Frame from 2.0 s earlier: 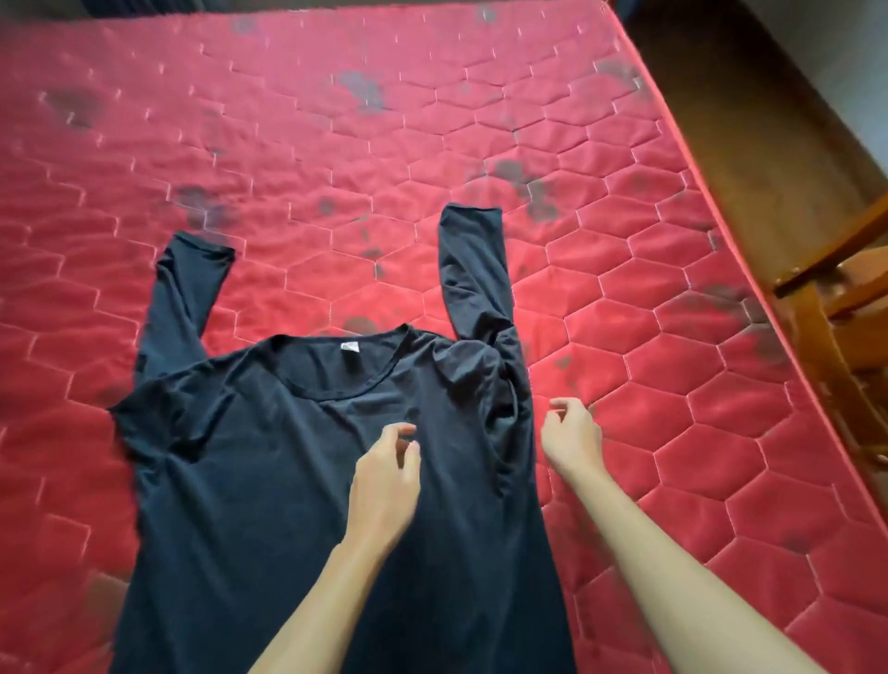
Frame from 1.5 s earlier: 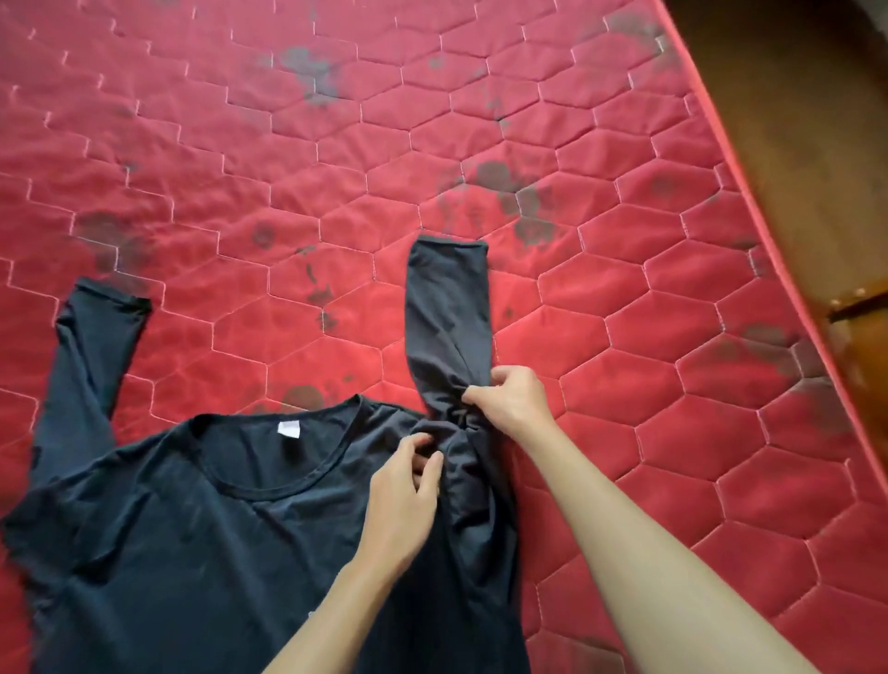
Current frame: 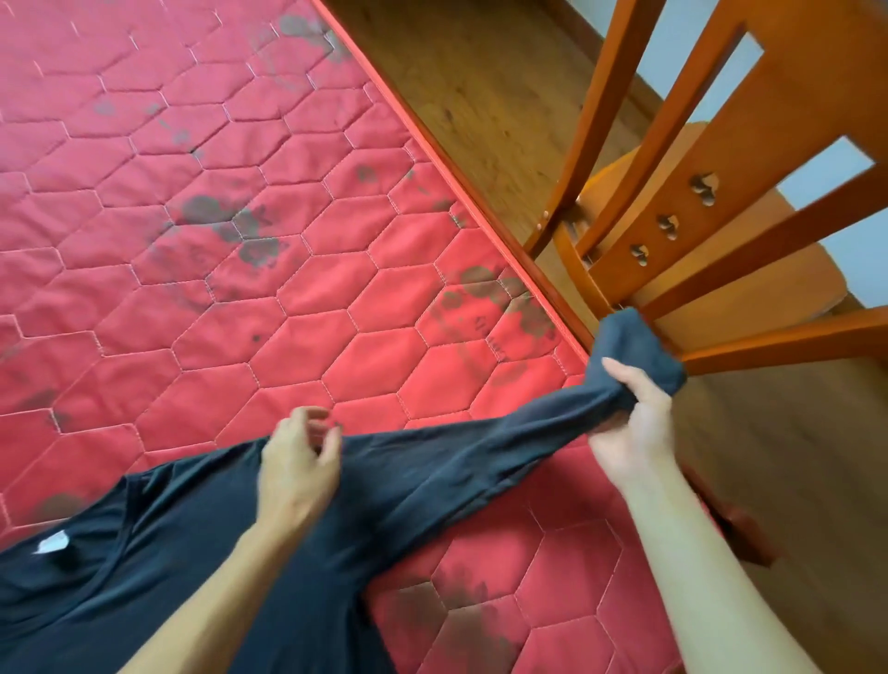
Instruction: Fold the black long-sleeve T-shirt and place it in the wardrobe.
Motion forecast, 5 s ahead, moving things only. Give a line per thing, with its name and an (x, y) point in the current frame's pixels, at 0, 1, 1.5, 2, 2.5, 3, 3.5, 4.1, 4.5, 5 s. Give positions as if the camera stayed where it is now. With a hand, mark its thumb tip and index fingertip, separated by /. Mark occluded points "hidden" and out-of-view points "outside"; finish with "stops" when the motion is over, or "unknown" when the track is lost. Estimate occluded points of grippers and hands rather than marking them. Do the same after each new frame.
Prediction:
black long-sleeve T-shirt: (264, 598) outside outside outside outside outside outside outside outside outside
left hand: (335, 434)/(331, 424) outside outside outside outside outside outside outside outside outside
right hand: (600, 365)/(599, 355) outside outside (219, 522)/(238, 512) (285, 506)/(311, 503) (329, 609)/(337, 567) (203, 627)/(206, 578) outside outside outside

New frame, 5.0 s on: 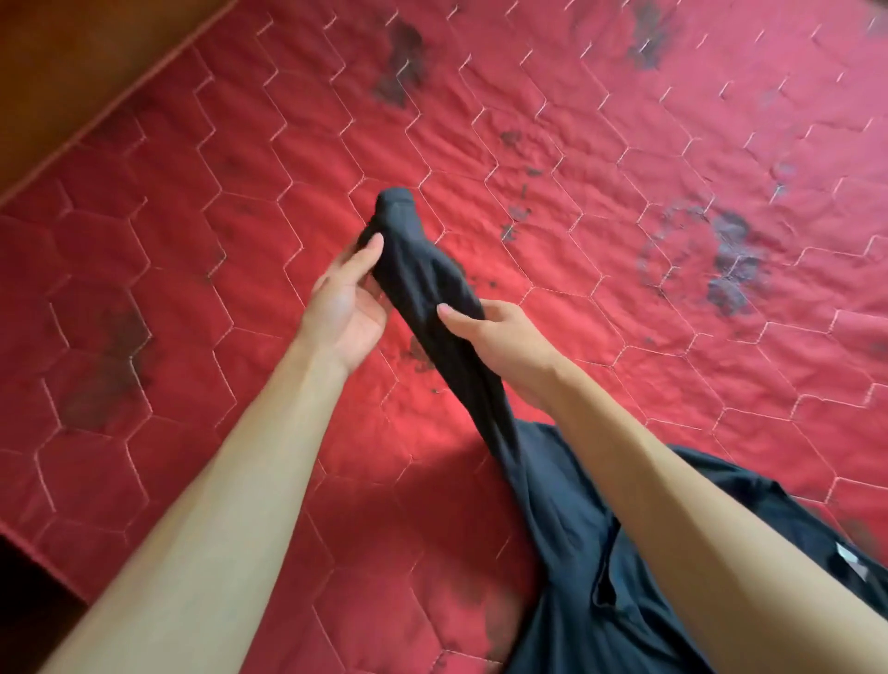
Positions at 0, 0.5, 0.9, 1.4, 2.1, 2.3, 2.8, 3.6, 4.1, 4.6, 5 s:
black long-sleeve T-shirt: (610, 570) (762, 639) outside outside outside outside outside outside outside outside outside
left hand: (385, 246)/(391, 234) (664, 272)/(705, 209) (653, 478)/(664, 437) (617, 592)/(602, 592) (596, 632)/(538, 624) outside outside outside (629, 590)/(572, 556) (572, 651)/(537, 646) outside
right hand: (437, 312)/(434, 328) (630, 297)/(642, 254) outside outside outside outside outside outside outside outside outside

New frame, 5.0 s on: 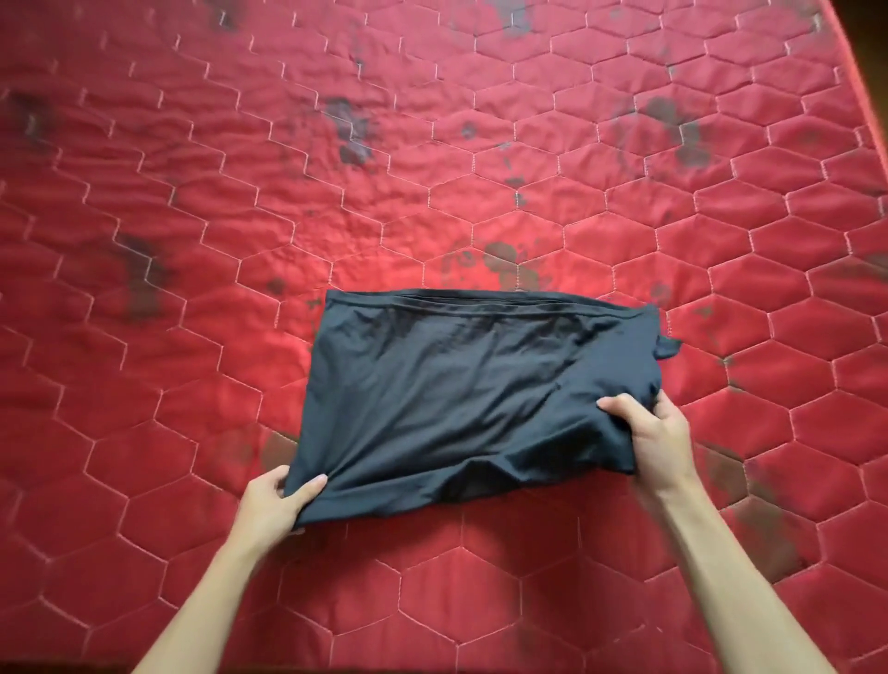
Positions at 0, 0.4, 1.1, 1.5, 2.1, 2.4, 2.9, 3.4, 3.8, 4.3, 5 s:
black long-sleeve T-shirt: (479, 396) (387, 398) (387, 401) (367, 391) (374, 397) (375, 405) (382, 403) (387, 400) (413, 408) (413, 406) (412, 398)
left hand: (324, 486)/(316, 489) (315, 510)/(281, 474) (353, 436)/(331, 466) (367, 466)/(361, 438) (376, 477)/(366, 466) (311, 476)/(307, 460) (417, 470)/(379, 483) (465, 486)/(450, 496) (448, 582)/(448, 572) (376, 445)/(326, 431) (369, 376)/(363, 385)
right hand: (597, 404)/(606, 382) (310, 434)/(312, 405) (423, 358)/(394, 299) (402, 299)/(400, 298) (329, 325)/(327, 292) (373, 330)/(372, 294) (414, 328)/(416, 295) (453, 331)/(430, 300) (467, 298)/(460, 271) (380, 355)/(364, 317) (448, 416)/(460, 421)

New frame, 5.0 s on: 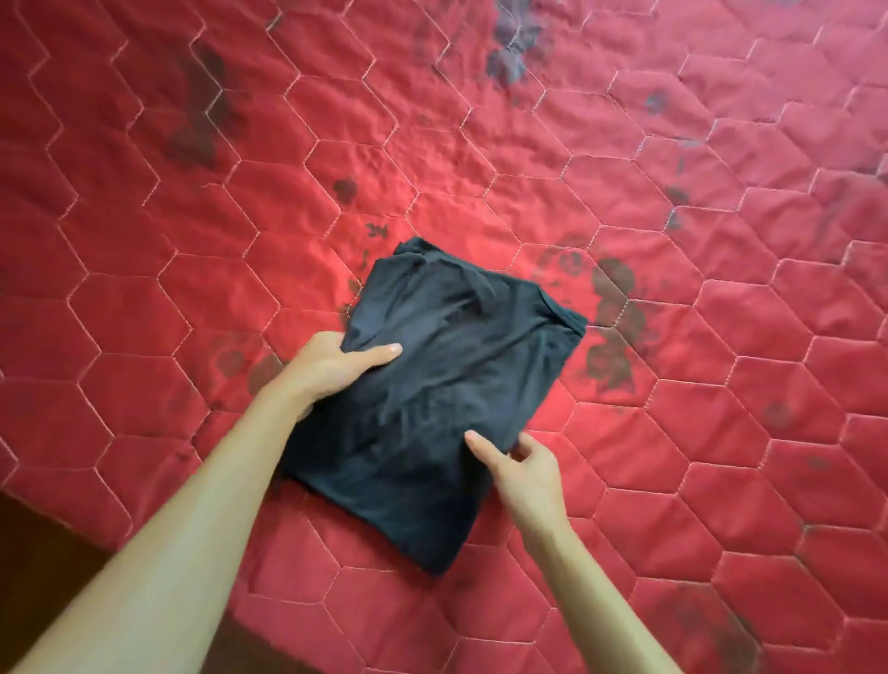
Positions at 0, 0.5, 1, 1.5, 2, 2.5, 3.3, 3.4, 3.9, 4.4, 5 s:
black long-sleeve T-shirt: (437, 396) (428, 423) hidden hidden hidden hidden hidden hidden hidden hidden hidden
left hand: (401, 349)/(389, 353) (313, 360)/(294, 300) unknown
right hand: (466, 438)/(476, 446) (538, 442)/(596, 345) unknown

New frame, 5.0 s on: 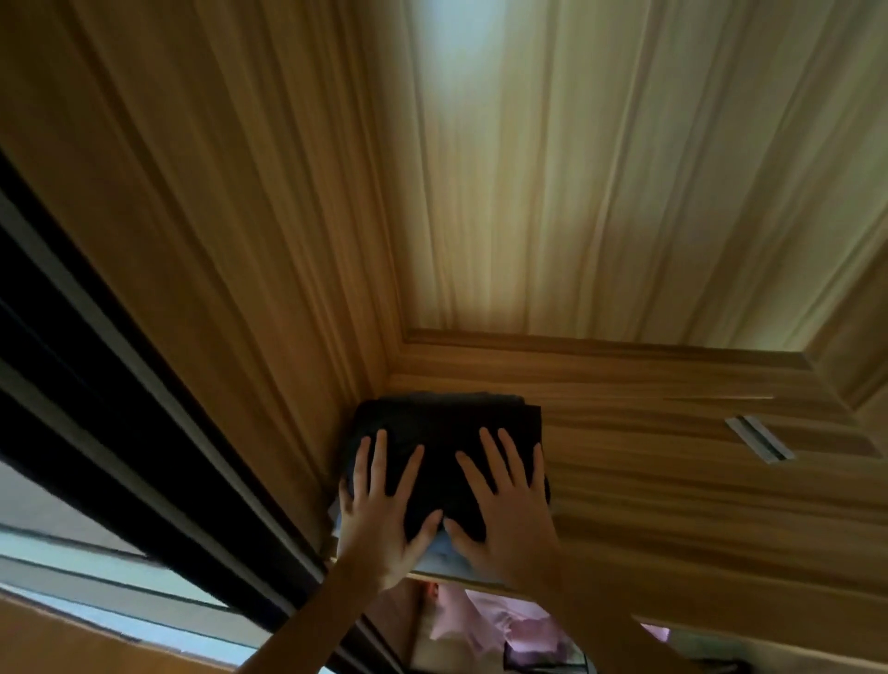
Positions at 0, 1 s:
black long-sleeve T-shirt: (444, 466) (472, 342)
stack of folded gray clothes: (444, 556) (478, 356)
left hand: (439, 506)/(417, 455) (469, 365)/(453, 334)
right hand: (449, 518)/(461, 461) (486, 371)/(493, 337)

